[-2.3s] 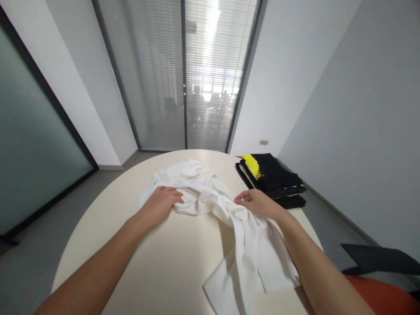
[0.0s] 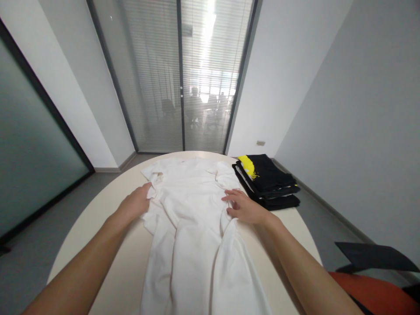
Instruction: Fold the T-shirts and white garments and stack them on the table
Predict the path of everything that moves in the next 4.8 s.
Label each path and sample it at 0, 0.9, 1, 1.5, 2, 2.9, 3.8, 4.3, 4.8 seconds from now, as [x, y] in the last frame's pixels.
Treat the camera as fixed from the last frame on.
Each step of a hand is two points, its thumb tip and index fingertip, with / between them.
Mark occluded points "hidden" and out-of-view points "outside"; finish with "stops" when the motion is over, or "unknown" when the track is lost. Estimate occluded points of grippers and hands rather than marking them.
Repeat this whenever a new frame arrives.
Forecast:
white T-shirt: [194, 227] [191, 230] [191, 229] [187, 230] [187, 230] [183, 228] [187, 229] [188, 230] [184, 230]
left hand: [149, 198]/[150, 185] [144, 194]/[141, 190] [142, 195]/[140, 189] [127, 191]/[136, 183] unknown
right hand: [229, 211]/[222, 200] [249, 198]/[248, 194] [234, 199]/[234, 193] [213, 228]/[215, 201] [213, 221]/[215, 198] [223, 212]/[223, 195] [253, 210]/[247, 204] [231, 247]/[212, 215] outside/[174, 283]

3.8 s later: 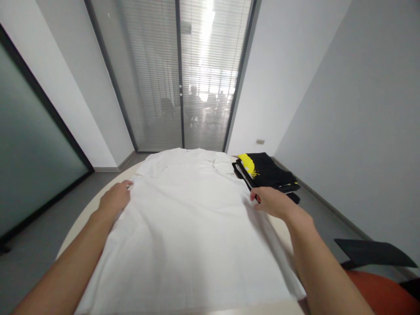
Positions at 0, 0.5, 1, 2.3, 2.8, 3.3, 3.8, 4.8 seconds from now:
right hand: [255, 208]/[249, 202] [234, 244]/[215, 213] [207, 314]/[179, 280] [199, 212]/[199, 195] [220, 176]/[219, 173] [221, 175]/[221, 167] [216, 177]/[216, 173] [210, 180]/[214, 170]

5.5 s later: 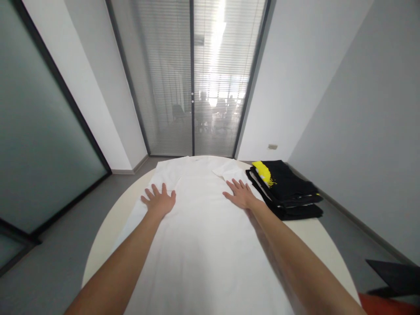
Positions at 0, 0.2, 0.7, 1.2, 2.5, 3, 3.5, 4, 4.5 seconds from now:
white T-shirt: [202, 233] [200, 235] [201, 231] [201, 231] [206, 232] [200, 225] [202, 220] [205, 223] [205, 226]
left hand: [173, 191]/[162, 185] [173, 191]/[162, 184] [167, 185]/[159, 181] [155, 182]/[153, 180] [188, 193]/[189, 193] [183, 195]/[185, 187] [182, 193]/[180, 185] [186, 195]/[181, 185] [185, 200]/[179, 202]
right hand: [224, 193]/[228, 181] [216, 188]/[221, 180] unknown

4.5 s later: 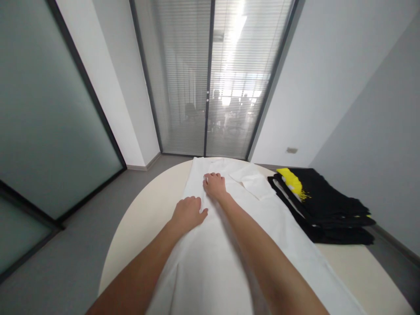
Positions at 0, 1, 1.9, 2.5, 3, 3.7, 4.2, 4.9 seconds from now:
white T-shirt: [226, 242] [232, 266] [240, 272] [239, 266] [235, 262] [233, 249] [226, 239] [236, 243]
left hand: [205, 210]/[198, 211] [204, 293]/[204, 256] outside [216, 237]/[212, 238] [199, 217]/[199, 203] [205, 211]/[202, 197] [205, 209]/[204, 196] [211, 215]/[209, 199]
right hand: [206, 181]/[206, 176] [207, 198]/[209, 198] [210, 211]/[203, 209] [209, 213]/[204, 207] [208, 214]/[206, 201] [211, 187]/[211, 189] [207, 176]/[208, 177] [224, 180]/[223, 174]

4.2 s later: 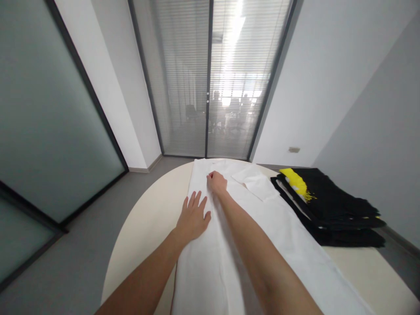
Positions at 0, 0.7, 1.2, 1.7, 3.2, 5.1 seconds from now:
white T-shirt: [230, 242] [240, 246] [244, 251] [248, 266] [239, 256] [236, 240]
left hand: [208, 212]/[206, 197] [214, 217]/[212, 201] [202, 205]/[199, 196] [193, 204]/[189, 198] [238, 206]/[237, 193] [246, 204]/[250, 195]
right hand: [210, 178]/[210, 178] [226, 181]/[226, 176] [247, 194]/[249, 184] [255, 256]/[248, 248] [270, 199]/[268, 192] [255, 175]/[258, 175]

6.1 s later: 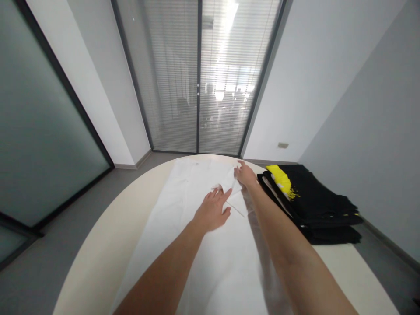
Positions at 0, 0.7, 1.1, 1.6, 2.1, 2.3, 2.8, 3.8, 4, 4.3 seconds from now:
white T-shirt: [215, 240] [216, 238] [217, 238] [217, 244] [216, 253] [216, 255] [217, 253] [216, 256] stops
left hand: [228, 208]/[230, 190] [229, 209]/[226, 193] [226, 206]/[224, 192] [230, 210]/[230, 195] [232, 212]/[230, 198] [233, 215]/[230, 199] [231, 214]/[227, 196] [230, 214]/[224, 196] [230, 212]/[224, 195] [226, 204]/[224, 194]
right hand: [237, 169]/[238, 163] [239, 168]/[238, 163] [239, 167]/[239, 161] [244, 173]/[246, 170] [251, 185]/[256, 188] [250, 186]/[256, 184] [232, 194]/[238, 183] [254, 194]/[257, 198] [252, 196]/[255, 190] [244, 195]/[240, 180]

